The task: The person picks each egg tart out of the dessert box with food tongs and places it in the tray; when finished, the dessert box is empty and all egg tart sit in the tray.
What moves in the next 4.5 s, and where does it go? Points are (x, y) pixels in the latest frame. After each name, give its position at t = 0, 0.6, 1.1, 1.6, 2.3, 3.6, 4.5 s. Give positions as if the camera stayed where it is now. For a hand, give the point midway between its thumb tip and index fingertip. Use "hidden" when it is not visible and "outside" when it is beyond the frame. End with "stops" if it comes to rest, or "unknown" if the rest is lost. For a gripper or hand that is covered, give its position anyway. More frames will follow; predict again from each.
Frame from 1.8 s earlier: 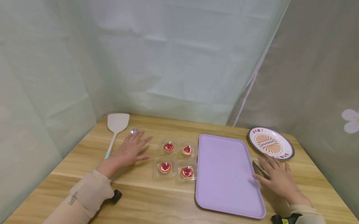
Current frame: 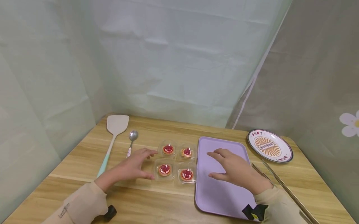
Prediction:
clear plastic dome lid: (164, 169) (164, 169) (164, 169) (165, 168) (165, 168) (169, 165) (167, 177)
left hand: (150, 166) (151, 171) (151, 172) (151, 171) (152, 172) (156, 166) (161, 178)
right hand: (202, 165) (176, 166) (157, 169) (153, 170) (152, 168) (169, 167) (171, 176)

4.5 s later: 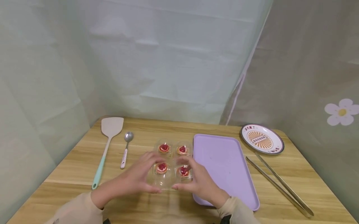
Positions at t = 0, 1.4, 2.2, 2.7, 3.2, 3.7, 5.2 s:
clear plastic dome lid: (164, 175) (150, 194) (149, 193) (149, 196) stops
left hand: (158, 176) (140, 195) (142, 188) (153, 173) (167, 167) (171, 167) (170, 170)
right hand: (168, 173) (151, 196) (151, 195) (168, 175) (177, 165) (174, 166) (171, 167)

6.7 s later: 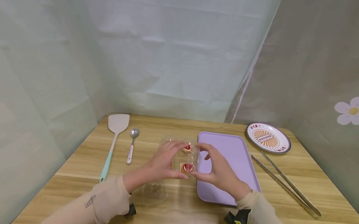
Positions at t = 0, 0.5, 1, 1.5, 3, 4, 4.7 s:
clear plastic dome lid: (187, 161) (188, 168) (186, 180) (186, 190) (185, 191) stops
left hand: (183, 161) (184, 169) (181, 181) (181, 190) (173, 183) (157, 139) (153, 139)
right hand: (187, 159) (190, 167) (189, 179) (187, 190) (189, 186) (181, 150) (165, 135)

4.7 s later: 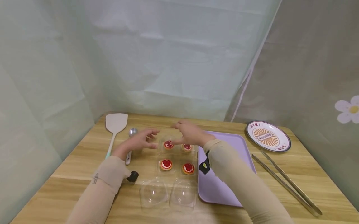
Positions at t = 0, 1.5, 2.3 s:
clear plastic dome lid: (169, 144) (165, 142) (168, 130)
left hand: (152, 139) (156, 145) (157, 144)
right hand: (165, 135) (157, 143) (158, 131)

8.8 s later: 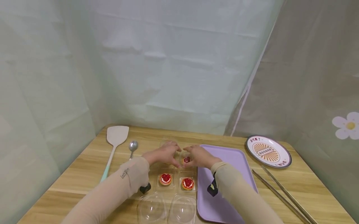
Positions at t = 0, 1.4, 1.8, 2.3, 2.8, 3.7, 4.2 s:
clear plastic dome lid: (186, 159) (196, 143) (199, 140) (203, 135) (199, 138) (189, 146) (189, 146)
right hand: (177, 158) (184, 144) (187, 140) (192, 135) (192, 137) (185, 141) (187, 144)

